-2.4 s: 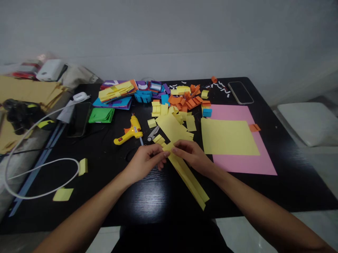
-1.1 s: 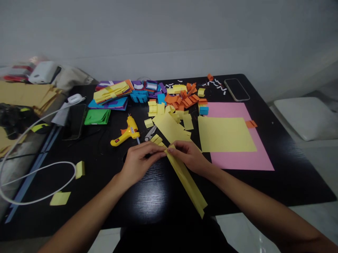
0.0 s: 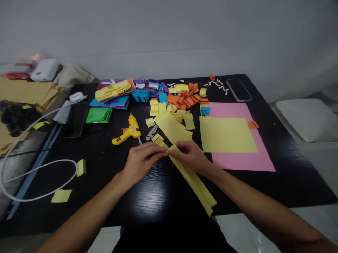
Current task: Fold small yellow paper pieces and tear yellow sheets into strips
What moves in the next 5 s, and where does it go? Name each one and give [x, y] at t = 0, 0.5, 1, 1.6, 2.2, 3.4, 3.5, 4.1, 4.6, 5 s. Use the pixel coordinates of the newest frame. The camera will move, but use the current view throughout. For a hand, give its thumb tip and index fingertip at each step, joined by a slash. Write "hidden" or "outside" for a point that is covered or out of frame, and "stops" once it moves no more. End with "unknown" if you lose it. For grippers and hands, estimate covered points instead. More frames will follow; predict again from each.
long folded yellow paper strip: [192, 180] [190, 181] [186, 173] [176, 159] [171, 157] [159, 145] [159, 145] [161, 146] [164, 149] [167, 153]
left hand: [167, 154]/[169, 152] [164, 150]/[164, 153] [162, 146]/[160, 151] [155, 139]/[154, 144] [161, 144]/[157, 151] [162, 145]/[160, 148] [162, 145]/[160, 148] [162, 146]/[160, 149] [165, 149]/[163, 152] [167, 152]/[166, 155]
right hand: [167, 151]/[171, 157] [166, 153]/[170, 157] [165, 152]/[164, 159] [164, 157]/[165, 162] [163, 159]/[167, 166] [167, 150]/[169, 162] [167, 151]/[169, 162] [166, 153]/[167, 160] stops

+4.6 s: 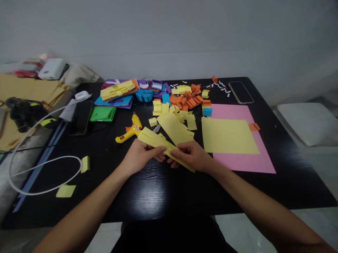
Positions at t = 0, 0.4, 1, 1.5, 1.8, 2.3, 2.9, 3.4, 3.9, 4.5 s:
long folded yellow paper strip: [166, 148] [170, 152] [159, 141] [157, 140] [155, 138] [154, 137] [152, 138] [154, 136] [163, 144] [166, 148]
left hand: [168, 149]/[166, 151] [169, 151]/[169, 154] [165, 145]/[164, 151] [166, 144]/[164, 147] [163, 142]/[162, 143] [163, 141]/[161, 145] [164, 143]/[162, 146] [154, 136]/[153, 144] [161, 143]/[159, 150] [153, 134]/[152, 142]
right hand: [169, 153]/[169, 159] [169, 153]/[171, 158] [169, 152]/[170, 157] [169, 152]/[171, 153] [171, 146]/[171, 150] [171, 148]/[171, 149] [171, 148]/[170, 150] [172, 146]/[172, 148] [170, 156]/[169, 158] [167, 156]/[167, 161]

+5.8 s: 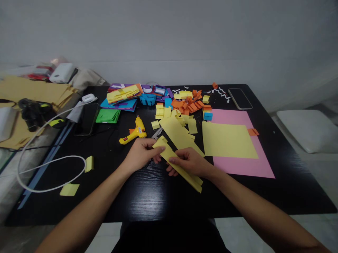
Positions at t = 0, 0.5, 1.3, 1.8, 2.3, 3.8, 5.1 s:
long folded yellow paper strip: [178, 165] [188, 175] [165, 164] [170, 175] [168, 172] [168, 172] [165, 174]
left hand: [167, 149]/[163, 153] [171, 152]/[167, 159] [148, 162]/[140, 168] [146, 172]/[139, 183] [143, 172]/[137, 184] [143, 174]/[145, 170] [171, 182]/[177, 181]
right hand: [167, 160]/[169, 166] [169, 158]/[171, 164] [180, 165]/[176, 160] [242, 104]/[242, 101] [237, 107]/[249, 99] [185, 173]/[181, 169] [188, 181]/[178, 176]

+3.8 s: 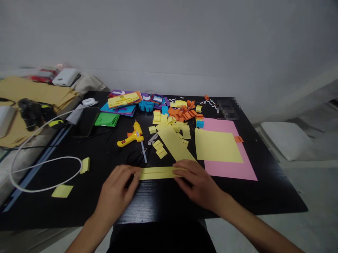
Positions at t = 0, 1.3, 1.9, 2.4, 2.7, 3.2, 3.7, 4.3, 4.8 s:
left hand: [140, 175]/[141, 171] [165, 184]/[171, 183] [166, 186]/[171, 185] [165, 194]/[173, 184] [168, 192]/[176, 180] [171, 192]/[174, 179] [161, 199]/[160, 180] [149, 200]/[144, 181] [151, 199]/[146, 179]
right hand: [179, 174]/[175, 171] [181, 183]/[172, 178] [181, 185]/[172, 182] [185, 188]/[173, 177] [190, 187]/[187, 175] [182, 191]/[173, 180] [181, 189]/[175, 179] [182, 191]/[171, 177] [184, 193]/[174, 175]

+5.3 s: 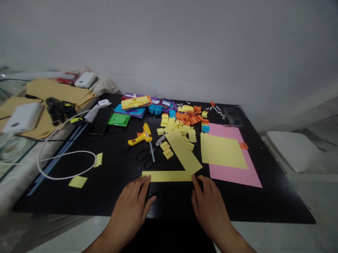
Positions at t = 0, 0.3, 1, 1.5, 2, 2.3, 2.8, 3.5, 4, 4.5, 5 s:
long folded yellow paper strip: [168, 176] [168, 177] [167, 176] [168, 177] [169, 178] [174, 175] [167, 177] [162, 180] [159, 177] [153, 179] [155, 174]
left hand: [154, 195]/[150, 177] [153, 195]/[149, 177] [152, 194]/[148, 178] [148, 186]/[149, 177] [146, 175]/[148, 176] [161, 150]/[160, 144] [170, 145]/[169, 150] [173, 151]/[167, 161] [176, 154]/[172, 158] [175, 156]/[170, 161] [173, 152]/[169, 159]
right hand: [196, 190]/[192, 175] [192, 188]/[188, 174] [169, 199]/[166, 181] [193, 191]/[189, 180] [196, 177]/[189, 174] [173, 165]/[170, 164] [169, 156]/[172, 156] [173, 152]/[175, 155] [174, 153]/[174, 156] [174, 154]/[174, 157] [174, 156]/[174, 152]

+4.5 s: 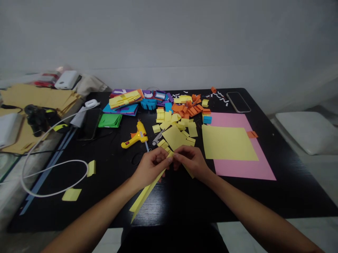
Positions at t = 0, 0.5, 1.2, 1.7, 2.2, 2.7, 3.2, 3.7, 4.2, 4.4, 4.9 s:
long folded yellow paper strip: [151, 186] [152, 181] [149, 186] [149, 185] [148, 187] [147, 189] [152, 191] [158, 189] [160, 181] [158, 183] [167, 169]
right hand: [172, 155]/[173, 158] [172, 157]/[172, 152] [170, 159]/[171, 156] [170, 160]/[172, 157] [170, 160]/[172, 158] [170, 160]/[171, 159] [171, 157]/[173, 160] [172, 155]/[174, 158] [176, 149]/[179, 152] [176, 148]/[177, 152] [180, 142]/[183, 150]

